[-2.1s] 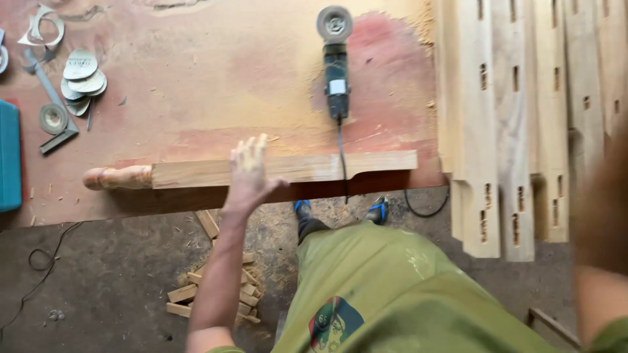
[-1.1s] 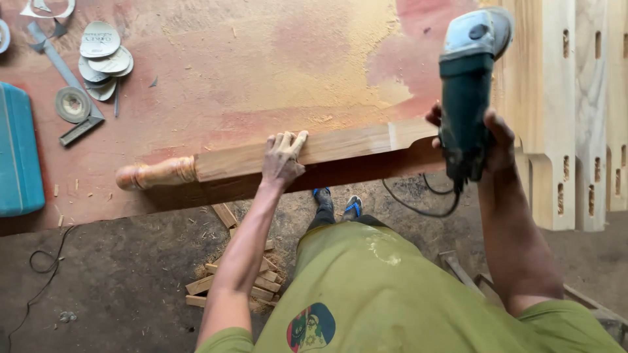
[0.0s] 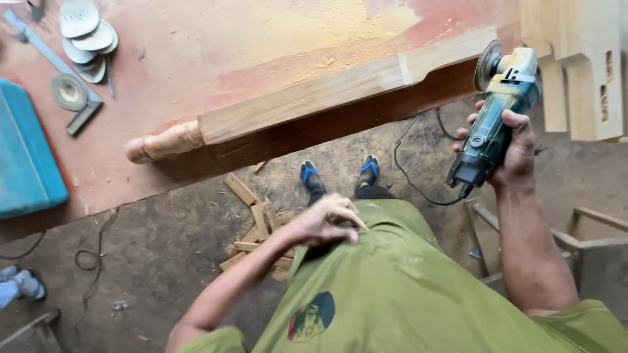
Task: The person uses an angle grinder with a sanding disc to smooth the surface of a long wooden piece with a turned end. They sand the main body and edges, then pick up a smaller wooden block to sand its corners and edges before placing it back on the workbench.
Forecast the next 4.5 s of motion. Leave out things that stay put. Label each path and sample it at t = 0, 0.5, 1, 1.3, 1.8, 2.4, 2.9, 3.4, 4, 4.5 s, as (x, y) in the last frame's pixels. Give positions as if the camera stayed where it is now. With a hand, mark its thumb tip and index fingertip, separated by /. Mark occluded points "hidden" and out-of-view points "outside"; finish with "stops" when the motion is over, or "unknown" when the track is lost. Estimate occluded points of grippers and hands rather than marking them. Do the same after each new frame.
teal angle grinder: (498, 116) (409, 105) (418, 110) (408, 101) (351, 108) (315, 112) (366, 99) (413, 85) (382, 106) (345, 122)
left hand: (328, 218)/(351, 206) (389, 198)/(395, 177) (394, 187)/(403, 187) (385, 187)/(397, 176) (371, 112)/(361, 119) (326, 125)/(325, 133) (367, 117)/(362, 125) (406, 103)/(395, 111) (384, 120)/(374, 129) (353, 130)/(347, 140)
right hand: (503, 110)/(481, 101) (408, 107)/(389, 113) (389, 117)/(393, 119) (379, 113)/(393, 106) (342, 120)/(355, 114) (310, 130)/(319, 120) (353, 116)/(360, 108) (388, 101)/(396, 98) (364, 120)/(375, 119) (334, 132)/(347, 127)

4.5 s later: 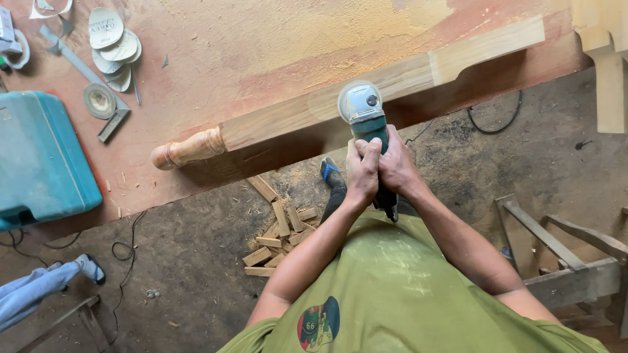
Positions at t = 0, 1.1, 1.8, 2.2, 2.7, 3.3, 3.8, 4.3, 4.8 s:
teal angle grinder: (371, 135) (295, 153) (244, 170) (259, 165) (259, 167) (292, 161) (311, 156) (337, 150) (366, 142)
left hand: (378, 139)/(372, 148) (299, 155)/(302, 163) (247, 174)/(256, 176) (258, 171)/(264, 170) (261, 172)/(266, 172) (295, 167)/(297, 167) (316, 164)/(316, 168) (344, 156)/(341, 159) (373, 148)/(366, 152)
right hand: (359, 142)/(372, 135) (279, 163)/(297, 153) (235, 183)/(254, 169) (251, 177)/(272, 166) (249, 178)/(269, 167) (281, 173)/(300, 163) (301, 169)/(318, 160) (326, 162)/(341, 154) (353, 151)/(367, 144)

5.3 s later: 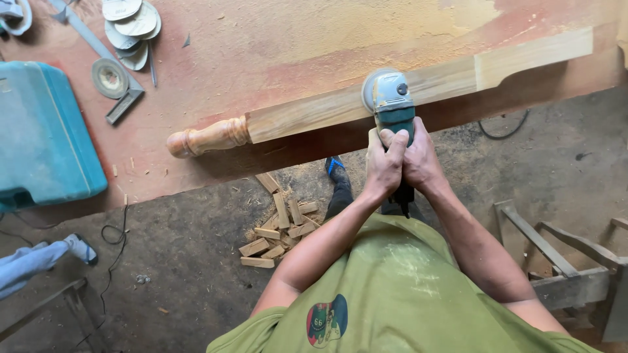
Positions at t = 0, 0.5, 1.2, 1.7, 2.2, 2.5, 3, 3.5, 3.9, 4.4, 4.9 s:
teal angle grinder: (395, 126) (340, 136) (280, 148) (262, 150) (270, 145) (281, 145) (314, 143) (343, 139) (365, 133) (398, 126) (436, 119)
left hand: (403, 131)/(391, 133) (348, 139)/(343, 141) (286, 150)/(289, 153) (269, 152)/(273, 154) (278, 149)/(281, 151) (288, 149)/(290, 150) (321, 150)/(319, 151) (350, 145)/(347, 146) (370, 142)/(366, 143) (403, 138)/(396, 140) (440, 130)/(428, 133)
right hand: (383, 134)/(398, 133) (326, 146)/(345, 141) (268, 159)/(286, 149) (250, 164)/(270, 153) (253, 160)/(274, 148) (268, 159)/(286, 147) (304, 156)/(317, 143) (334, 150)/(345, 138) (357, 145)/(366, 133) (392, 137)/(399, 126) (434, 128)/(438, 118)

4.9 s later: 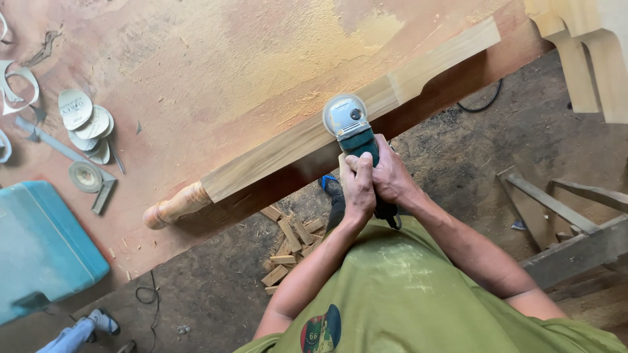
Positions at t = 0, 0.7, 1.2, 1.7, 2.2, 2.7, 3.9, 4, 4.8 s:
teal angle grinder: (359, 146) (383, 133) (398, 128) (364, 152) (350, 165) (451, 176) (445, 169) (444, 171) (399, 196)
long wooden leg with turned end: (322, 128) (322, 128) (322, 128) (322, 128) (322, 128) (321, 140) (334, 134) (333, 132) (329, 120)
left hand: (367, 155)/(362, 157) (391, 143)/(384, 148) (406, 137)/(395, 140) (372, 160)/(365, 163) (322, 173)/(288, 155) (309, 180)/(293, 160) (291, 159)/(285, 136) (296, 156)/(288, 135) (306, 159)/(291, 132)
right hand: (352, 160)/(360, 145) (379, 145)/(385, 133) (387, 138)/(398, 130) (353, 164)/(365, 151) (332, 180)/(345, 163) (428, 181)/(435, 161) (432, 177)/(438, 157) (430, 178)/(435, 157) (378, 201)/(387, 179)

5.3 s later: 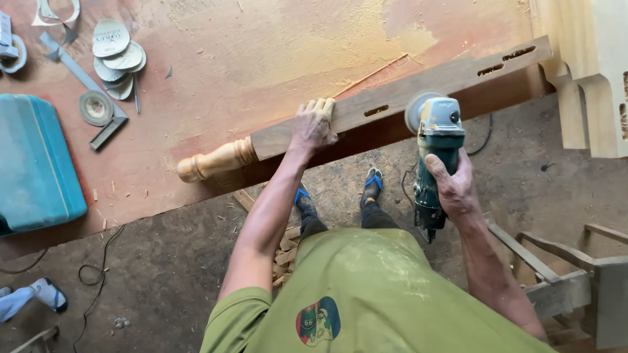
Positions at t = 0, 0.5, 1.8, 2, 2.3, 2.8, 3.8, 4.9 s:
teal angle grinder: (438, 156) (450, 154) (495, 151) (475, 150) (432, 149) (383, 143) (400, 126) (443, 137)
long wooden leg with turned end: (363, 108) (314, 81) (321, 110) (310, 117) (292, 130) (300, 129) (300, 129) (328, 123)
left hand: (332, 135)/(331, 106) (313, 111)/(287, 94) (313, 127)/(323, 92) (304, 135)/(306, 105) (289, 144)/(295, 116) (366, 150)/(358, 150) (414, 129)/(397, 137) (312, 144)/(301, 114)
right hand: (422, 155)/(429, 143) (436, 157)/(443, 143) (478, 153)/(482, 143) (460, 155)/(465, 145) (418, 152)/(426, 145) (369, 149)/(381, 145) (396, 132)/(398, 129) (422, 145)/(436, 134)

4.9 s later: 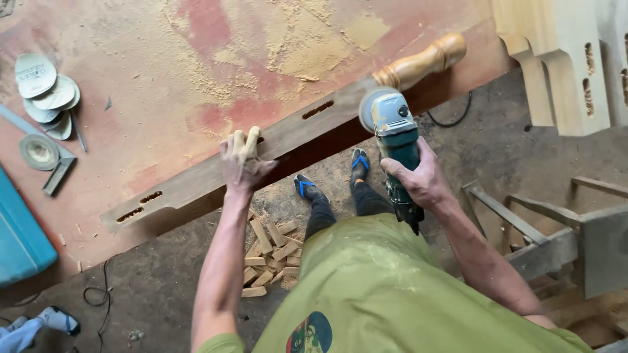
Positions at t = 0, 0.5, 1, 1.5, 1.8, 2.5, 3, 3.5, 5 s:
teal angle grinder: (398, 149) (374, 151) (376, 146) (422, 131) (483, 126) (522, 132) (423, 141) (315, 115) (232, 161)
long wooden leg with turned end: (289, 132) (296, 130) (298, 128) (302, 124) (298, 131) (256, 46) (284, 107) (274, 113) (274, 113)
left hand: (273, 160)/(255, 132) (265, 157)/(254, 131) (265, 157)/(255, 129) (266, 154)/(257, 165) (255, 120)/(255, 164) (266, 88)/(230, 63) (285, 134)/(266, 86) (332, 116)/(321, 114) (239, 164)/(242, 159)
right hand: (377, 160)/(392, 145) (356, 165)/(369, 147) (361, 158)/(374, 144) (405, 141)/(417, 128) (461, 139)/(472, 121) (508, 146)/(506, 127) (404, 152)/(415, 136) (304, 125)/(317, 117) (229, 172)/(240, 162)

